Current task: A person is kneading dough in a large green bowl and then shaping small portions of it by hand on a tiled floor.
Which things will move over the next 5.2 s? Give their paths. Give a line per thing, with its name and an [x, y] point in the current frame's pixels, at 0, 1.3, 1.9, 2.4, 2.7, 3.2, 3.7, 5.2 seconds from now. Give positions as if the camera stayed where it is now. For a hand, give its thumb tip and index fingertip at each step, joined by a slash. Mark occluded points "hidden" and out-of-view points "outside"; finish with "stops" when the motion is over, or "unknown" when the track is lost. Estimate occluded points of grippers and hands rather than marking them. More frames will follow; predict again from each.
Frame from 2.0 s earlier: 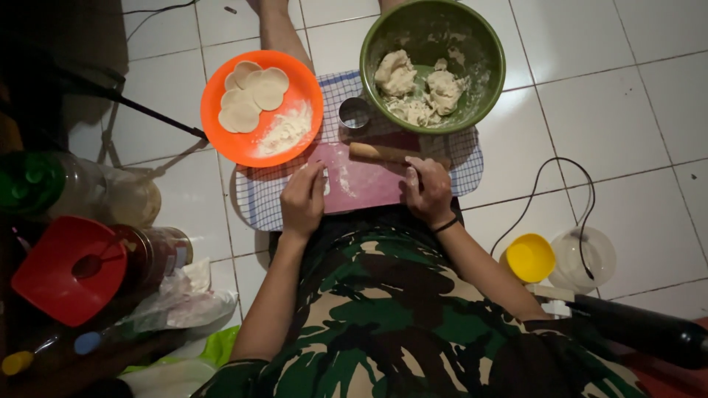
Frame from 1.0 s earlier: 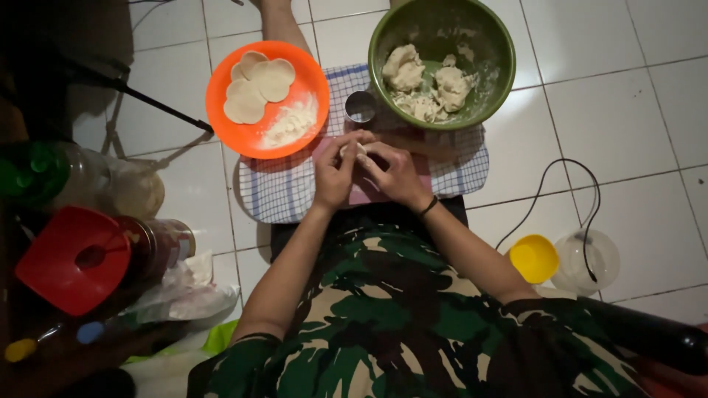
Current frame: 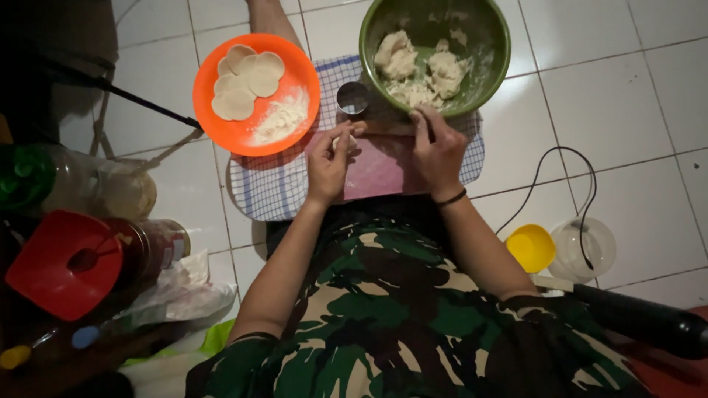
wooden rolling pin: [398, 129] [424, 123] stops
round metal cutter cup: [353, 98] [353, 98] [353, 98] [353, 98] [353, 98] [351, 94] [341, 82] [338, 71]
small piece of dough: [341, 143] [340, 140] hidden hidden hidden hidden [330, 143] [355, 129]
left hand: [345, 132]/[352, 125] [343, 130]/[352, 123] [343, 136]/[349, 128] [355, 151]/[356, 139] [353, 147]/[355, 137] [339, 125]/[343, 121] [344, 132]/[347, 127] [348, 127]/[355, 100]
right hand: [412, 114]/[413, 107] [367, 159]/[372, 155] [368, 147]/[369, 134] [369, 191]/[367, 172] [368, 187]/[366, 176] [361, 134]/[362, 114] [346, 98]/[344, 92] [356, 144]/[359, 121]

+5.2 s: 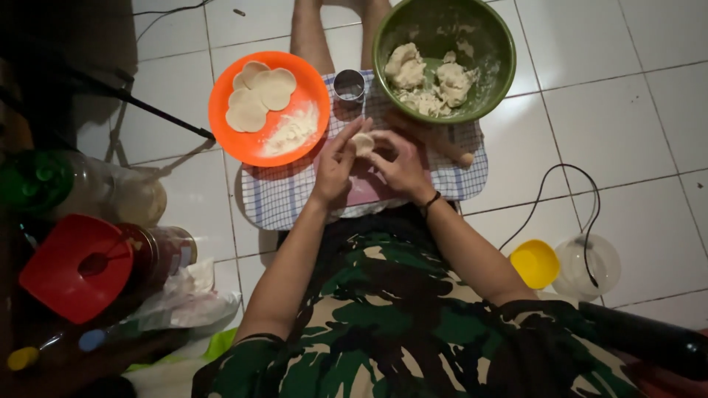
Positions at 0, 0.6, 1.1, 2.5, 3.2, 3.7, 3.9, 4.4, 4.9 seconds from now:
left hand: [356, 141]/[363, 117] [356, 141]/[363, 119] [378, 157]/[371, 135] [363, 151]/[358, 148] [363, 146]/[358, 131] [359, 146]/[361, 135] [360, 149]/[362, 140] [359, 146]/[355, 126] [367, 149]/[361, 132]
right hand: [362, 158]/[366, 136] [371, 147]/[371, 132] [380, 140]/[372, 133] [366, 151]/[367, 149] [359, 156]/[366, 126] [360, 165]/[361, 127] [360, 164]/[361, 128] [371, 149]/[370, 126] [369, 151]/[369, 135]

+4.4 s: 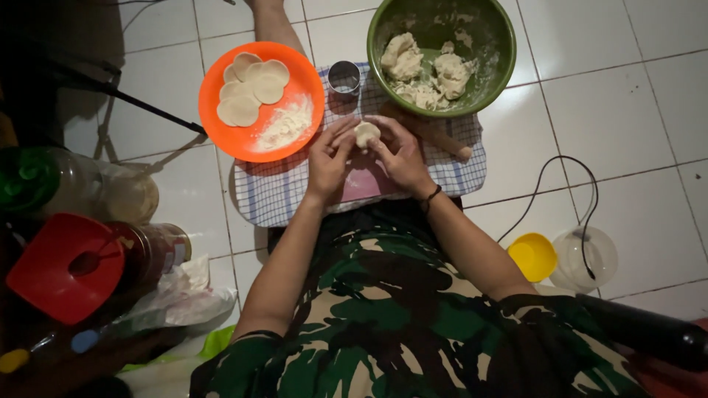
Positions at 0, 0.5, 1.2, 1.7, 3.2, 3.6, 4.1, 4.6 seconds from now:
left hand: [356, 136]/[352, 116] [365, 139]/[359, 121] [359, 133]/[356, 120] [360, 136]/[355, 123] [362, 138]/[369, 130] [357, 135]/[359, 121] [356, 137]/[370, 127] [356, 134]/[361, 124]
right hand: [368, 140]/[368, 116] [366, 141]/[367, 125] [356, 149]/[361, 118] [360, 149]/[362, 118] [360, 163]/[363, 114] [355, 156]/[359, 113] [357, 156]/[364, 108] [360, 148]/[368, 106]

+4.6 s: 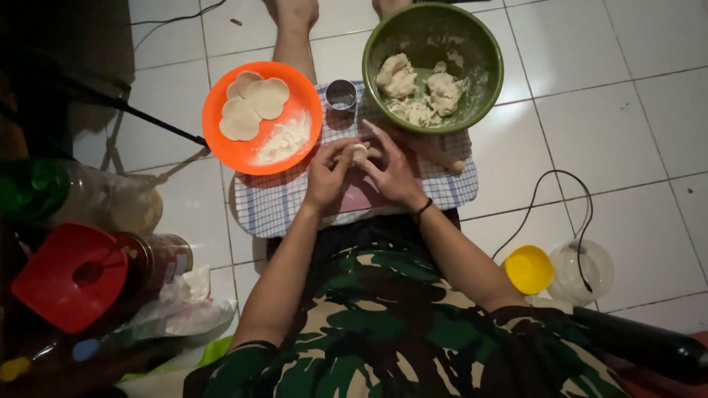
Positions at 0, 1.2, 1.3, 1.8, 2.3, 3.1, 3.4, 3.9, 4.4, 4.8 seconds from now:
left hand: [354, 148]/[359, 139] [354, 148]/[364, 134] [353, 149]/[363, 135] [364, 156]/[366, 134] [364, 152]/[366, 139] [355, 149]/[351, 140] [363, 152]/[367, 146] [363, 153]/[360, 136] [368, 158]/[373, 153] [365, 157]/[369, 145]
right hand: [358, 162]/[365, 122] [354, 172]/[360, 132] [354, 170]/[360, 129] [355, 173]/[359, 129] [358, 169]/[365, 122] [359, 168]/[366, 122] [356, 172]/[360, 126] [365, 168]/[369, 123] [361, 173]/[361, 125] [357, 177]/[356, 129]

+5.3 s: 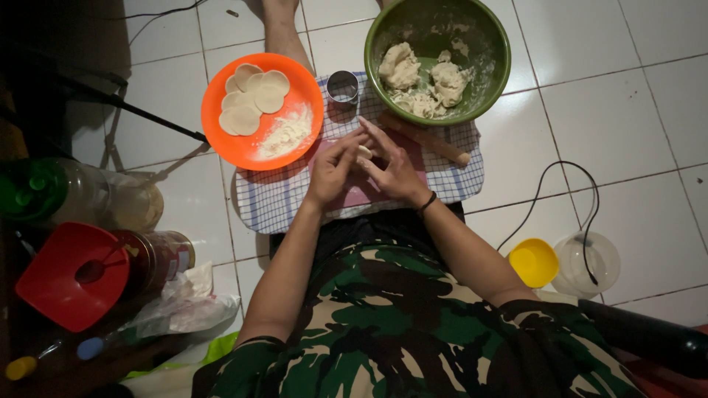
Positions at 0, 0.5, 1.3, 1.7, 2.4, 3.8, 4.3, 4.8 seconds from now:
left hand: [358, 147]/[369, 135] [350, 142]/[355, 119] [363, 146]/[365, 130] [359, 145]/[364, 135] [355, 146]/[363, 135] [358, 146]/[353, 134] [359, 144]/[367, 138] [355, 144]/[363, 136]

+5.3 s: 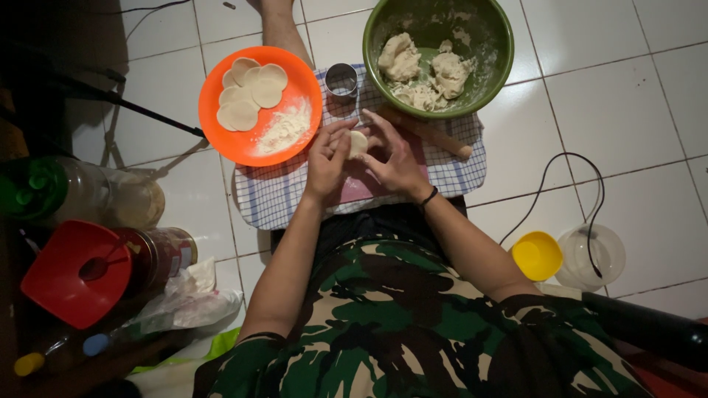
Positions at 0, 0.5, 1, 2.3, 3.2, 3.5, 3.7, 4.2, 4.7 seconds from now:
left hand: [348, 135]/[351, 119] [351, 139]/[358, 122] [336, 132]/[350, 111] [351, 135]/[351, 131] [354, 138]/[353, 137] [360, 140]/[360, 135] [358, 140]/[356, 136] [358, 140]/[357, 135] [348, 133]/[348, 128]
right hand: [354, 159]/[362, 112] [352, 157]/[364, 113] [351, 160]/[364, 110] [361, 145]/[366, 138] [358, 150]/[361, 142] [361, 146]/[362, 142] [361, 148]/[361, 146] [362, 145]/[363, 141] [358, 145]/[363, 115]

